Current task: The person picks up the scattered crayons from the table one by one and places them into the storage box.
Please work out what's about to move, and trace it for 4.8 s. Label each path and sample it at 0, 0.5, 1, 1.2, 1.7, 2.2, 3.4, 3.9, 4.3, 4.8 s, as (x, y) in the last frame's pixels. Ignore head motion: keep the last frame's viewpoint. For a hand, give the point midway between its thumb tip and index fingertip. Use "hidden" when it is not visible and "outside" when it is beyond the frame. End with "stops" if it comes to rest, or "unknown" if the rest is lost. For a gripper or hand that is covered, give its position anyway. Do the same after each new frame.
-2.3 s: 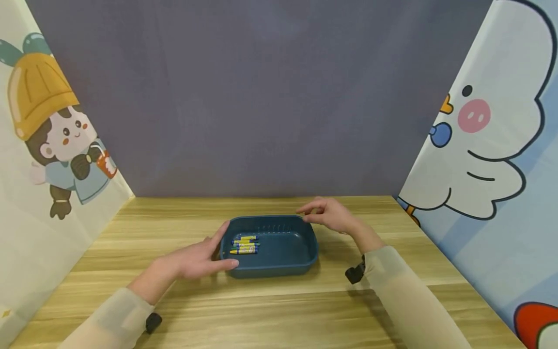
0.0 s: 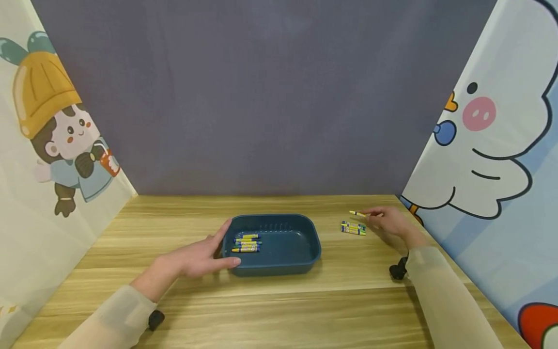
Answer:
yellow-wrapped crayon with yellow tip: (358, 214) (336, 207) (300, 219) (287, 227) (256, 237) (242, 244) (246, 254) stops
right hand: (367, 216) (343, 210) (309, 222) (296, 229) (264, 239) (249, 245) (249, 255) (260, 236) (309, 212) (352, 214)

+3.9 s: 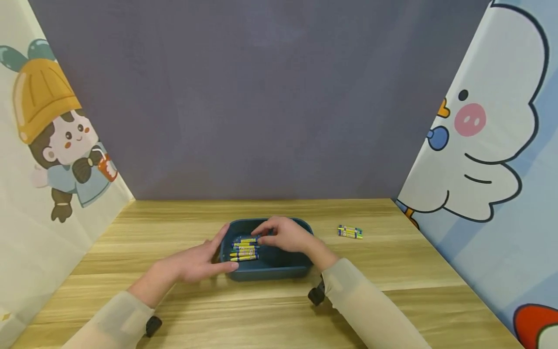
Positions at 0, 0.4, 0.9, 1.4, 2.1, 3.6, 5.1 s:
yellow-wrapped dark green crayon: (350, 228) (350, 228) (350, 228) (352, 229) (363, 227) (287, 230) (248, 262)
right hand: (257, 239) (306, 215) (349, 217) (357, 225) (372, 228) (294, 233) (252, 261)

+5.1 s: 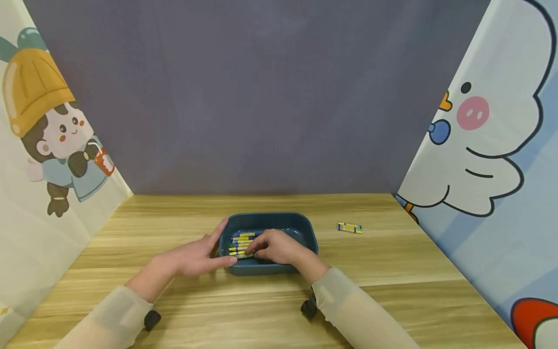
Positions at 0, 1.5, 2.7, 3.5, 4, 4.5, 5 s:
yellow-wrapped bright yellow crayon: (350, 225) hidden (358, 224) (338, 209) (292, 215) (273, 228) (272, 235)
right hand: (251, 257) (301, 217) (363, 224) (346, 211) (300, 216) (279, 228) (277, 237)

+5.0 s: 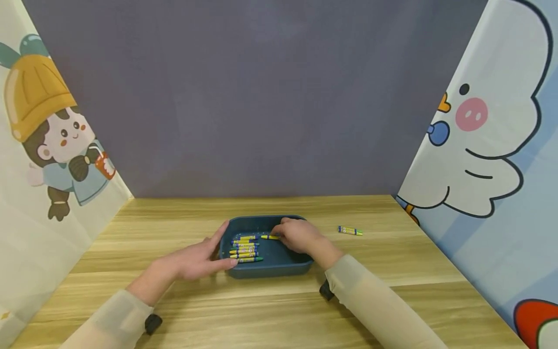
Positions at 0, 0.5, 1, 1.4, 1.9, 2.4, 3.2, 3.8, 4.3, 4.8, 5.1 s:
yellow-wrapped green crayon: (350, 229) (350, 229) (350, 229) (350, 229) (350, 229) (350, 229) (350, 229) (357, 226) (348, 218) (308, 222) (286, 230)
right hand: (277, 239) (277, 238) (276, 239) (275, 241) (276, 240) (275, 238) (345, 223) (361, 227) (355, 219) (314, 224) (292, 232)

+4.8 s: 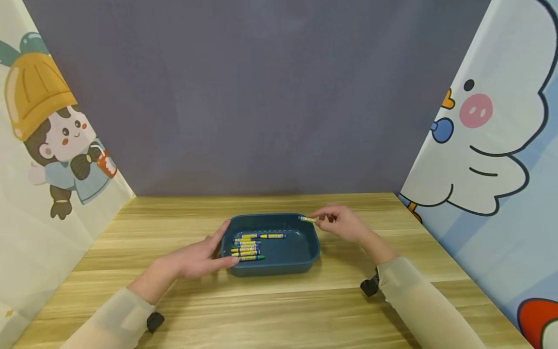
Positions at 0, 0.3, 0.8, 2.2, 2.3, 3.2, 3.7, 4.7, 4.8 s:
yellow-wrapped green crayon: (310, 220) (288, 228) (278, 237) (274, 241) stops
yellow-wrapped light-tipped crayon: (353, 230) (353, 230) (353, 230) (353, 230) (353, 230) (352, 230) (351, 229) (323, 217) (317, 217)
right hand: (316, 222) (293, 231) (279, 239) (277, 233) (282, 225) (352, 230) (355, 232) (328, 220) (323, 220)

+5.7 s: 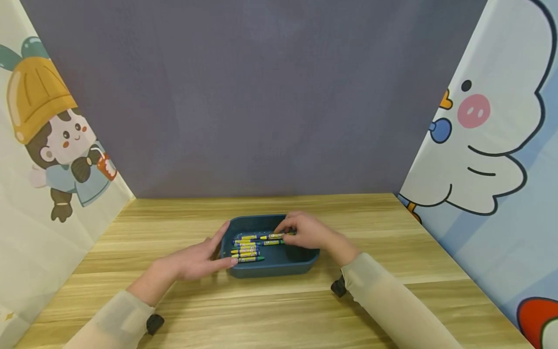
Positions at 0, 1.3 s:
yellow-wrapped light-tipped crayon: (277, 236) (272, 248)
right hand: (281, 237) (276, 250)

